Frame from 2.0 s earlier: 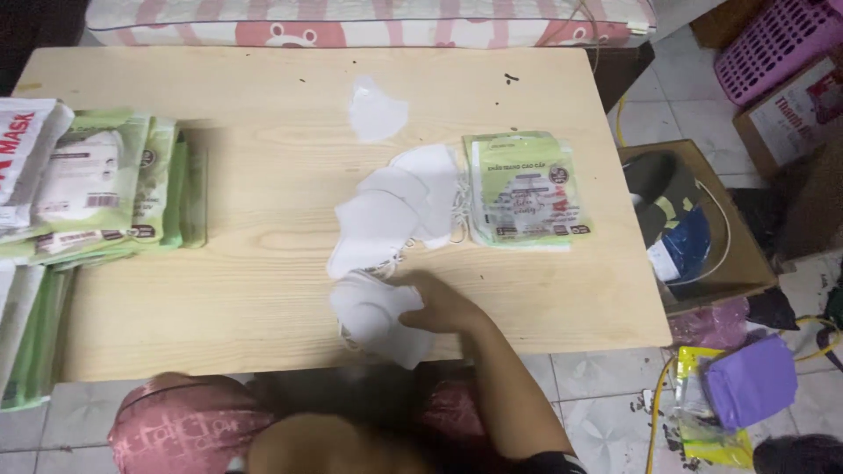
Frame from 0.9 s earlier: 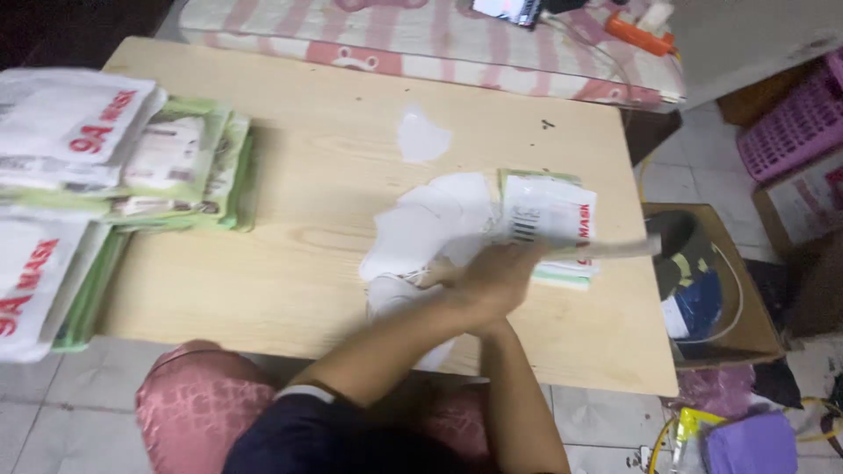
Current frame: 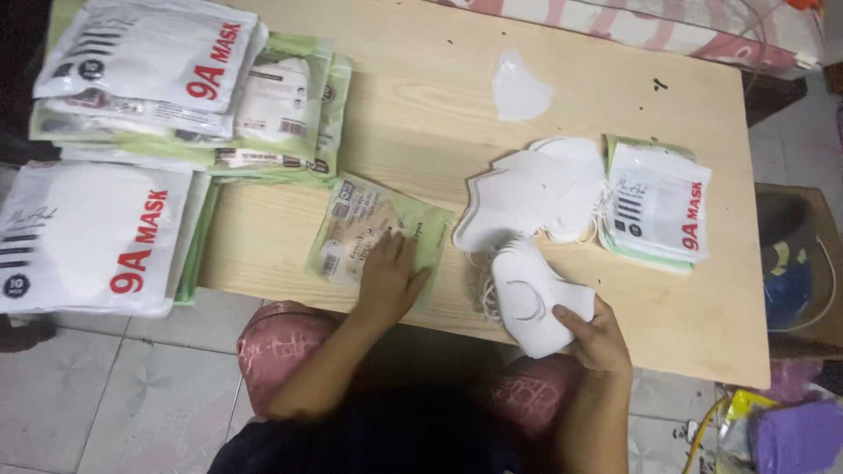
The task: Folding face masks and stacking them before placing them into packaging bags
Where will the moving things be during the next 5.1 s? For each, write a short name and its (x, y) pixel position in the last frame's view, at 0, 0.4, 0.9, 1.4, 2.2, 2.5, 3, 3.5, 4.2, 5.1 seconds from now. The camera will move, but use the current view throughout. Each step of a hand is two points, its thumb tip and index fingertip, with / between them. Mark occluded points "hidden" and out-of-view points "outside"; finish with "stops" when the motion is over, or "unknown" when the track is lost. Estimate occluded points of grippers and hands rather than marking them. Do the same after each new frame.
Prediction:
green mask packaging bag: (379, 237) (391, 232) (374, 236) (388, 239) (387, 249) (384, 283) (360, 262) (360, 321) (308, 262) (302, 245)
stack of white folded masks: (537, 298) (529, 314) (452, 304) (447, 276) (377, 250) (369, 284) (349, 264) (347, 331) (301, 273) (302, 253)
left hand: (426, 271)/(413, 242) (413, 271)/(417, 262) (404, 267)/(405, 249) (424, 278)/(427, 260) (434, 291)/(434, 277) (367, 252)/(317, 206) (369, 279)/(363, 259) (385, 291)/(389, 286) (276, 280)/(243, 258) (353, 283)/(360, 272)
right hand: (552, 310)/(561, 293) (552, 317)/(550, 297) (476, 296)/(472, 270) (464, 271)/(469, 253) (417, 280)/(418, 266) (444, 293)/(441, 280) (434, 257)/(453, 219) (450, 294)/(452, 278) (364, 253)/(381, 245) (401, 362)/(394, 355)

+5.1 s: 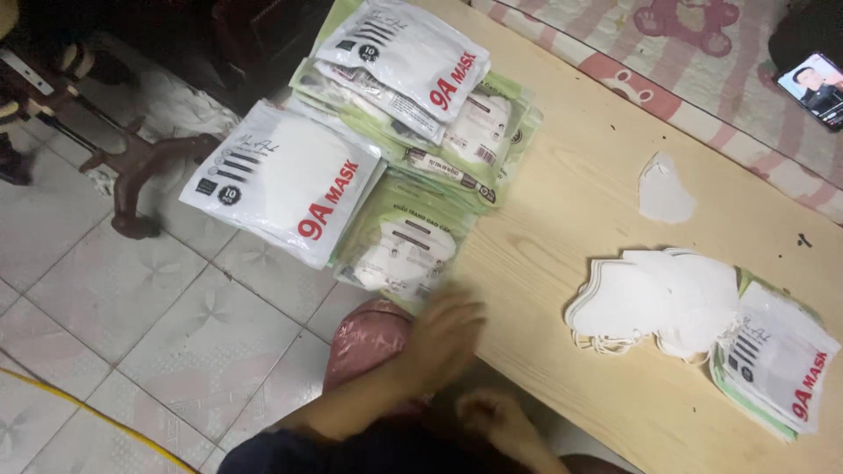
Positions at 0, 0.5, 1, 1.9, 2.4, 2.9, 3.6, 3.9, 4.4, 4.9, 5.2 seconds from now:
stack of white folded masks: hidden hidden hidden (599, 301) (599, 301) (603, 304) (559, 322) (556, 328) stops
left hand: (475, 334)/(485, 325) (554, 387)/(564, 388) (566, 406)/(575, 402) (554, 287)/(562, 282) (550, 287)/(556, 284) (553, 290)/(557, 285) (562, 293)/(574, 292) (553, 297)/(564, 292) stops

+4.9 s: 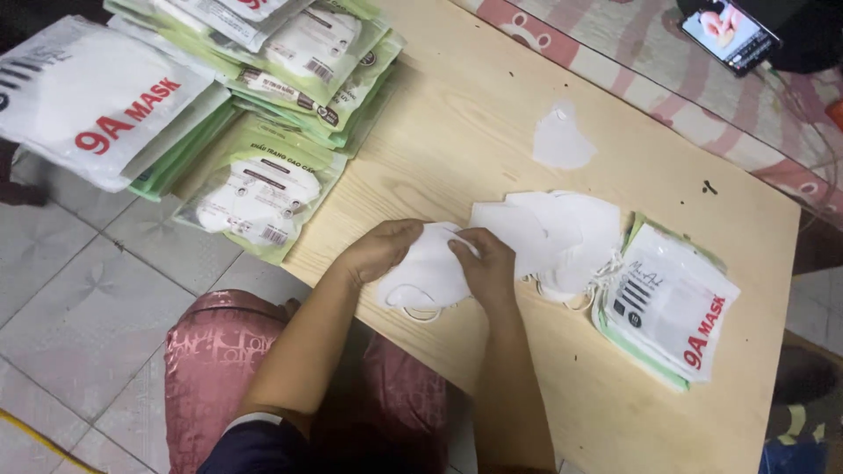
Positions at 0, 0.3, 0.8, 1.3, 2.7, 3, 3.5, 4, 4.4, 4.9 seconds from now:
stack of white folded masks: (424, 269) (428, 266) (427, 266) (425, 269) (402, 277) (413, 276) (417, 271) (414, 275) (418, 253) (440, 220)
left hand: (426, 223)/(444, 227) (424, 227)/(437, 227) (419, 227)/(429, 230) (418, 231)/(431, 231) (416, 229)/(430, 232) (419, 228)/(437, 233) (420, 231)/(435, 236) (418, 221)/(437, 227) (406, 222)/(420, 212) (438, 186)/(451, 184)
right hand: (452, 243)/(456, 237) (497, 224)/(517, 206) (531, 238)/(534, 229) (585, 235)/(598, 226) (476, 238)/(482, 229) (459, 235)/(465, 227) (530, 233)/(535, 232) (448, 238)/(450, 234) (497, 224)/(536, 203) (625, 250)/(639, 250)

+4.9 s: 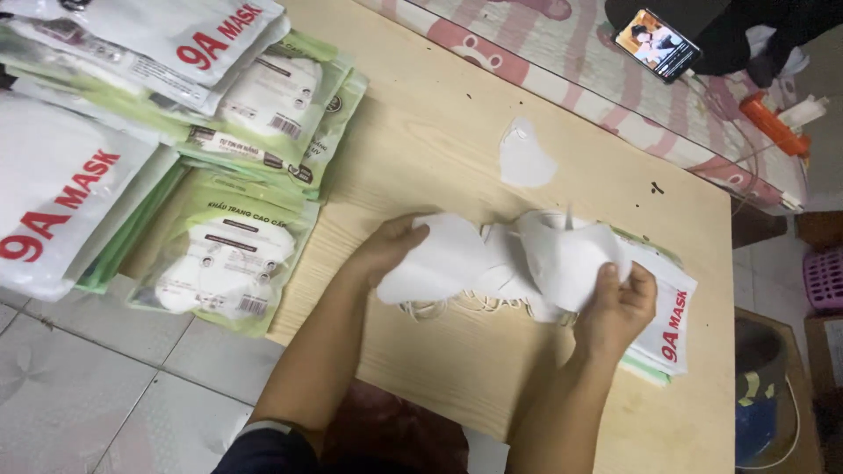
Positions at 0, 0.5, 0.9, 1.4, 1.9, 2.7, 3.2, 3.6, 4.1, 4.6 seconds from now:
stack of white folded masks: (431, 259) (429, 263) (451, 305) (450, 285) (444, 273) (455, 290) (443, 289) (449, 301) (439, 254) (441, 273)
left hand: (427, 227)/(435, 220) (413, 227)/(424, 222) (451, 255)/(465, 263) (432, 252)/(444, 249) (425, 243)/(436, 237) (449, 251)/(460, 255) (447, 253)/(458, 255) (447, 266)/(456, 268) (413, 223)/(422, 218) (439, 245)/(440, 237)
right hand: (613, 270)/(625, 269) (599, 277)/(600, 276) (492, 282)/(498, 280) (532, 261)/(548, 254) (576, 270)/(580, 272) (509, 269)/(517, 264) (569, 281)/(580, 279) (491, 273)/(500, 267) (530, 266)/(551, 250) (564, 269)/(575, 271)

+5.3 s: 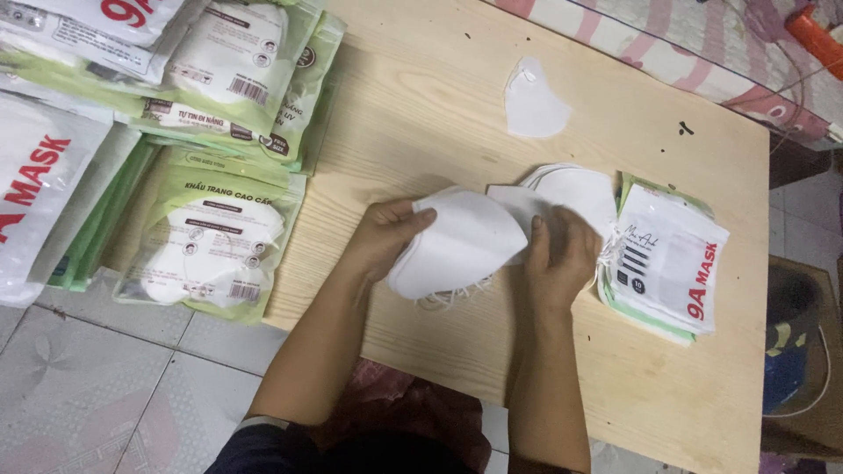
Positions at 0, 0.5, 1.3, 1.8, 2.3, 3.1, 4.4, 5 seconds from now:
stack of white folded masks: (456, 242) (442, 222) (458, 248) (439, 245) (456, 254) (456, 237) (445, 216) (445, 216)
small bunch of white masks: hidden hidden hidden hidden hidden (561, 213) (462, 283) (459, 261)
left hand: (437, 216)/(440, 207) (414, 193)/(417, 185) (436, 207)/(446, 206) (436, 209)/(436, 183) (447, 218)/(454, 210) (428, 195)/(434, 181) (446, 218)/(464, 215) (442, 218)/(463, 224)
right hand: (538, 219)/(557, 210) (600, 229)/(606, 227) (512, 231)/(519, 221) (577, 230)/(582, 228) (493, 230)/(498, 222) (581, 226)/(582, 222) (504, 253)/(524, 240) (513, 234)/(524, 232)

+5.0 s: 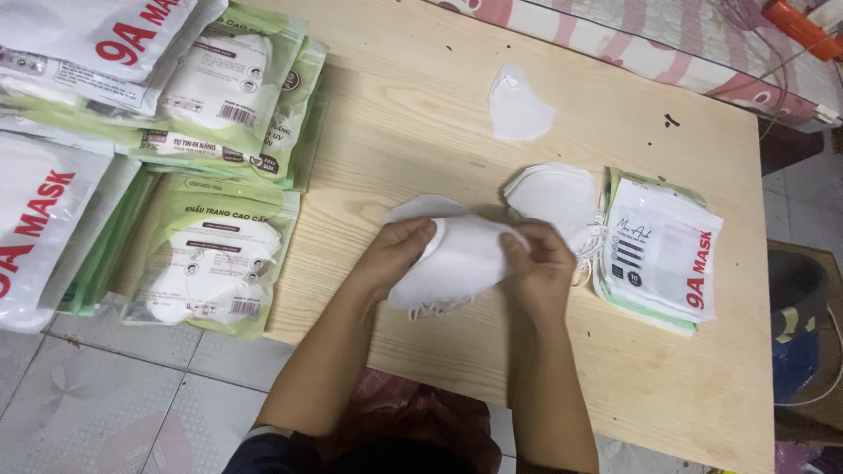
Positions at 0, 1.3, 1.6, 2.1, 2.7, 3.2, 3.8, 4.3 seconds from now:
left hand: (431, 224)/(452, 229) (438, 229)/(456, 234) (444, 239)/(457, 240) (435, 225)/(447, 225) stops
right hand: (501, 235)/(512, 232) (506, 235)/(518, 232) (482, 238)/(489, 232) (537, 210)/(567, 164) (612, 205)/(621, 205) (485, 231)/(495, 225) (536, 204)/(574, 163) (585, 194)/(588, 189)

